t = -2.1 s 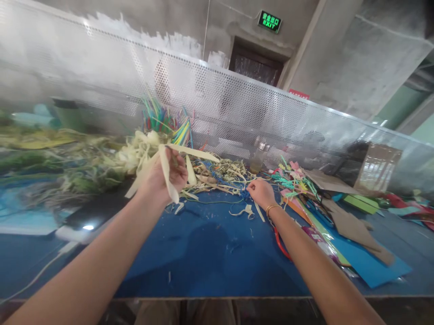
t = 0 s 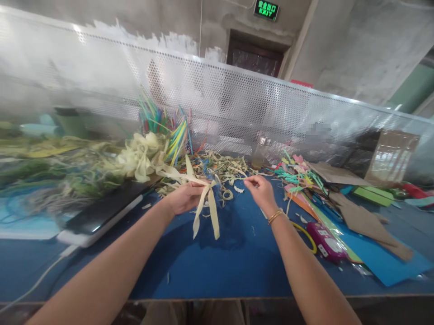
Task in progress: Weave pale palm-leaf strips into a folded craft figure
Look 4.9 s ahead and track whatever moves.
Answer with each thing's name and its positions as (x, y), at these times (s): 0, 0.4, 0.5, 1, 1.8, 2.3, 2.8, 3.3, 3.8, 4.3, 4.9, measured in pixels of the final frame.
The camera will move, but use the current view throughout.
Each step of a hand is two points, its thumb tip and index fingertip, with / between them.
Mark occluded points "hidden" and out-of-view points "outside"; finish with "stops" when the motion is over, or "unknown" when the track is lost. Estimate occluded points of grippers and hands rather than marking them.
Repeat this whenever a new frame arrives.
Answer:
pale palm-leaf strip figure: (209, 187) (209, 190) (208, 189) (205, 181) (207, 181) (223, 168) (231, 180) (225, 184) (226, 194) (218, 177) (225, 183)
thin blue string: (229, 182) (221, 190) (221, 189) (220, 182) (225, 187) (232, 188) (230, 192) (227, 196) (225, 199) (227, 194) (232, 202)
left hand: (209, 190)/(210, 187) (210, 194)/(209, 191) (209, 193)/(208, 190) (205, 186)/(206, 183) (209, 183)/(208, 183) (229, 173)/(236, 172) (232, 192)/(230, 194) (228, 195)/(223, 200) (226, 197)/(225, 200) (215, 180)/(215, 181) (229, 183)/(226, 187)
right hand: (247, 182)/(245, 183) (224, 194)/(223, 192) (228, 189)/(226, 192) (256, 174)/(256, 178) (328, 178)/(326, 178) (251, 177)/(251, 182) (232, 190)/(224, 188) (231, 200)/(225, 183) (228, 197)/(229, 202) (240, 192)/(233, 183) (238, 189)/(233, 186)

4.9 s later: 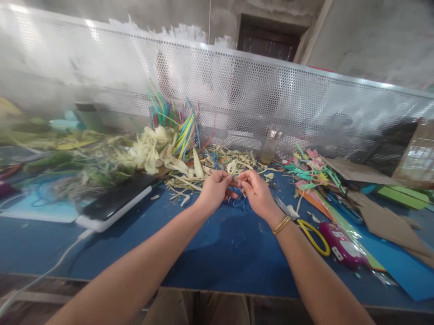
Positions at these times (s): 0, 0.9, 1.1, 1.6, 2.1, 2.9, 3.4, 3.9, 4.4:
pale palm-leaf strip figure: (231, 177) (245, 205) (244, 181) (205, 162) (206, 169) (226, 187) (221, 167) (220, 180) (220, 181)
thin blue string: (237, 197) (246, 190) (240, 173) (233, 188) (209, 188) (233, 190) (229, 191) (224, 192) (231, 193)
left hand: (235, 177)/(231, 181) (244, 207)/(240, 212) (240, 176)/(239, 180) (203, 166)/(201, 165) (206, 167)/(204, 172) (225, 196)/(220, 203) (221, 175)/(221, 176) (214, 179)/(212, 188) (218, 183)/(213, 188)
right hand: (244, 184)/(240, 180) (250, 174)/(251, 178) unknown

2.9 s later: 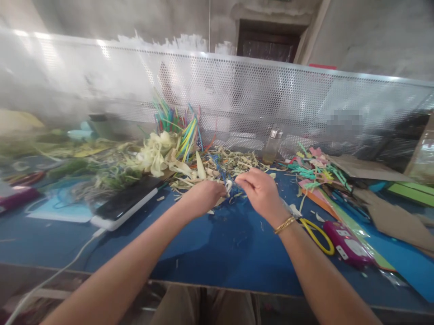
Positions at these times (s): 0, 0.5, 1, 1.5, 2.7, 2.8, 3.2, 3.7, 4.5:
pale palm-leaf strip figure: (227, 187) (221, 168) (221, 180) (221, 181) (227, 187) (226, 187) (228, 187) (226, 185) (223, 188)
thin blue string: (233, 190) (229, 191) (224, 192) (231, 193) hidden hidden hidden (231, 196) (227, 196)
left hand: (225, 196)/(221, 203) (221, 175)/(221, 176) (215, 180)/(213, 189) (219, 184)/(215, 189) (220, 202)/(236, 191) (217, 203)/(235, 192) (223, 189)/(232, 192) (222, 186)/(220, 195) (221, 181)/(218, 188)
right hand: (239, 181)/(236, 185) (225, 194)/(224, 201) (229, 187)/(225, 189) (239, 183)/(237, 187) (234, 189)/(229, 189) (234, 190)/(230, 191) (237, 190)/(234, 190) (236, 191)/(234, 193) (231, 192)/(228, 196)

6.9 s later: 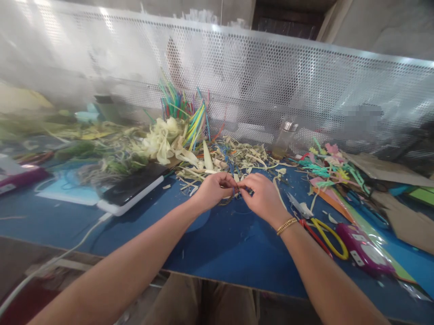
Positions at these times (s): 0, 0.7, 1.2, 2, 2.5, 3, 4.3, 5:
pale palm-leaf strip figure: (236, 183) (235, 183) (235, 183) (236, 182) (236, 181) (242, 189) (238, 193) (236, 189)
thin blue string: hidden hidden (236, 189) (238, 188) (243, 188) (244, 196) (240, 192) (239, 187)
left hand: (239, 192)/(234, 188) (231, 189)/(238, 183) (229, 188)/(235, 186) (232, 186)/(234, 189) (225, 187)/(224, 191) (243, 191)/(240, 198) (235, 188)/(233, 192) (240, 180)/(230, 185)
right hand: (241, 189)/(237, 190) (241, 187)/(239, 186) (240, 188)/(238, 190) (246, 185)/(244, 188) (258, 184)/(259, 189) (252, 180)/(249, 184) (242, 185)/(248, 190) (241, 181)/(245, 188)

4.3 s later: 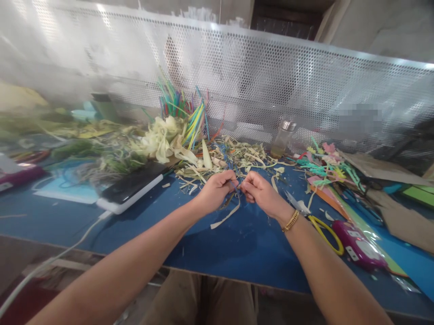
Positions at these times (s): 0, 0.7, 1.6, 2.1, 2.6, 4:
left hand: (235, 185)/(233, 189) (239, 178)/(229, 183) (234, 179)/(232, 183) (236, 186)/(232, 180) (233, 186)/(237, 187) (232, 173)/(228, 174)
right hand: (241, 183)/(247, 188) (240, 178)/(244, 186) (238, 185)/(237, 180) (240, 182)/(240, 188) (241, 183)/(240, 186) (247, 175)/(253, 182)

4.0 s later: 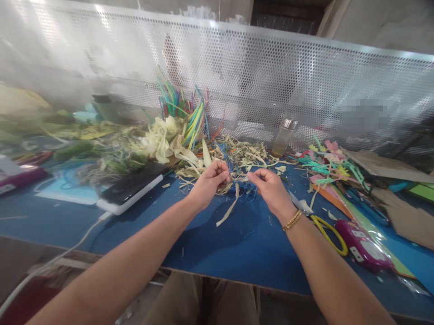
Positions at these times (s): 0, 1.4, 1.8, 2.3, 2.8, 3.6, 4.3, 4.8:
pale palm-leaf strip figure: (237, 185) (236, 189) (237, 180) (236, 182) (234, 174) stops
scissors with red and yellow handles: (316, 225) (316, 225) (316, 225) (316, 225) (309, 221) (338, 240) (283, 216) (279, 213)
left hand: (231, 173)/(228, 174) (236, 177)/(235, 175) (235, 173)/(230, 186) (238, 181)/(232, 184) (236, 177)/(232, 182) (238, 180)/(235, 180) stops
right hand: (247, 174)/(253, 181) (235, 194)/(236, 190) (242, 182)/(244, 185) (244, 185)/(244, 187) (303, 217)/(304, 210) (325, 240)/(322, 221) (278, 220)/(270, 213) (276, 218)/(266, 211)

